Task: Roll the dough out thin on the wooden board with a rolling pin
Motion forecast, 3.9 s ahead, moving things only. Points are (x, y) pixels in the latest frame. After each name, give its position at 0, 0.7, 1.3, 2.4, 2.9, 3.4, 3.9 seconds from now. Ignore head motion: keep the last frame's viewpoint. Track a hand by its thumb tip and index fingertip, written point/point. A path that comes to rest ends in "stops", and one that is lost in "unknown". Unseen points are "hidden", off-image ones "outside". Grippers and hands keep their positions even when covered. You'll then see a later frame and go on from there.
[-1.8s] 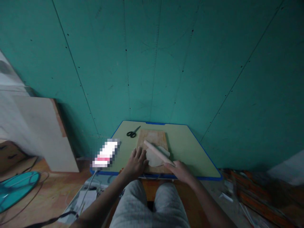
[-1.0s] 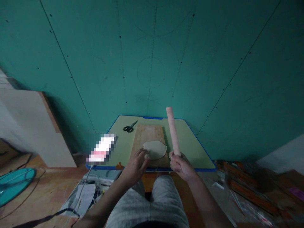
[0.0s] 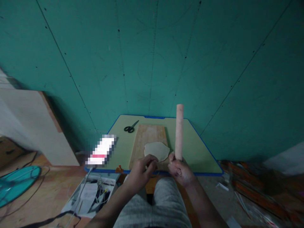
wooden rolling pin: (179, 136) (173, 138) (164, 137) (182, 139) stops
flat sheet of dough: (157, 151) (157, 151) (157, 151) hidden (155, 153) (148, 142) (147, 143)
left hand: (156, 161)/(158, 165) (166, 158)/(165, 170) (164, 156)/(162, 170) unknown
right hand: (171, 162)/(172, 161) (163, 161)/(165, 162) (160, 157)/(163, 166) (176, 152)/(180, 159) stops

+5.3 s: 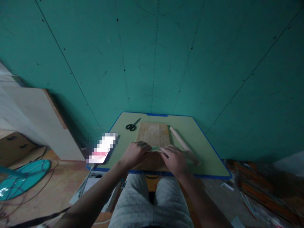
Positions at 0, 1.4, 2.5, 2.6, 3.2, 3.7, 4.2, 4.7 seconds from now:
wooden rolling pin: (184, 145) (182, 140) (172, 141) stops
flat sheet of dough: (154, 149) (152, 146) (154, 151) (154, 151) (153, 153) (155, 152) (155, 156) (154, 166)
left hand: (150, 152)/(149, 151) (147, 146)/(147, 146) (149, 154)/(149, 153) (149, 155)/(149, 154) (149, 158)/(149, 157) (151, 155)/(151, 154) (153, 144)/(147, 149) (150, 158)/(151, 160)
right hand: (162, 152)/(157, 148) (184, 150)/(182, 145) (159, 156)/(153, 151) (159, 156)/(154, 152) (158, 158)/(152, 155) (160, 156)/(153, 153) (155, 151)/(159, 151) (154, 158)/(152, 155)

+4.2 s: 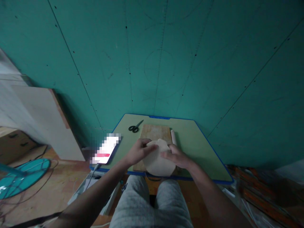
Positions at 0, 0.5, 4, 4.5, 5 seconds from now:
wooden rolling pin: (174, 143) (174, 143) (176, 147) (177, 146) (185, 143)
flat sheet of dough: (159, 158) (157, 168) (154, 154) (154, 154) (155, 151)
left hand: (157, 146)/(151, 151) (154, 160)/(155, 162) unknown
right hand: (159, 153)/(162, 153) (158, 160)/(155, 157) (175, 155)/(180, 162) (180, 156)/(183, 162) (189, 151)/(193, 156)

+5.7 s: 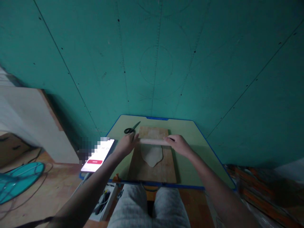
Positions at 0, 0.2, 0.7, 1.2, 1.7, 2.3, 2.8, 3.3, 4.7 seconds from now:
left hand: (137, 135)/(137, 138) (134, 135)/(134, 140) (133, 134)/(135, 133) (133, 134)/(135, 136) (136, 135)/(133, 140) (136, 136)/(133, 142) (137, 139)/(133, 144) unknown
right hand: (164, 138)/(168, 145) (162, 133)/(166, 141) (163, 131)/(162, 135) (160, 128)/(160, 131) (159, 131)/(159, 130) (159, 133)/(159, 129) (160, 136)/(158, 133) (160, 136)/(158, 133) (162, 150)/(161, 140)

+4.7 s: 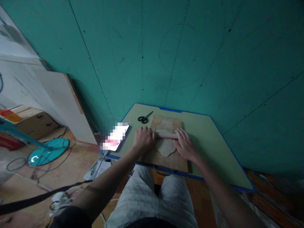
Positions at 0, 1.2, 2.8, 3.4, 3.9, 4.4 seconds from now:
wooden rolling pin: (163, 135) (164, 137) (162, 136) (163, 139) (164, 143) (165, 146)
left hand: (155, 132)/(150, 134) (159, 135)/(159, 133) unknown
right hand: (174, 140)/(174, 131) (177, 144)/(174, 134) (165, 124)/(163, 124) (167, 129)/(165, 124) (168, 136)/(165, 129) (170, 147)/(168, 138)

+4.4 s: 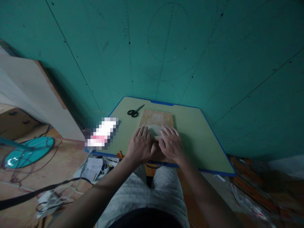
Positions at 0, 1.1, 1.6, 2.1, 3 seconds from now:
wooden rolling pin: (156, 139) (155, 149) (157, 136) (157, 129) (155, 128)
left hand: (155, 144)/(150, 132) (147, 163)/(151, 148) (152, 132)/(151, 123) unknown
right hand: (160, 140)/(158, 131) (165, 164)/(164, 146) (167, 135)/(163, 125) (167, 118)/(166, 113) (160, 115)/(161, 114)

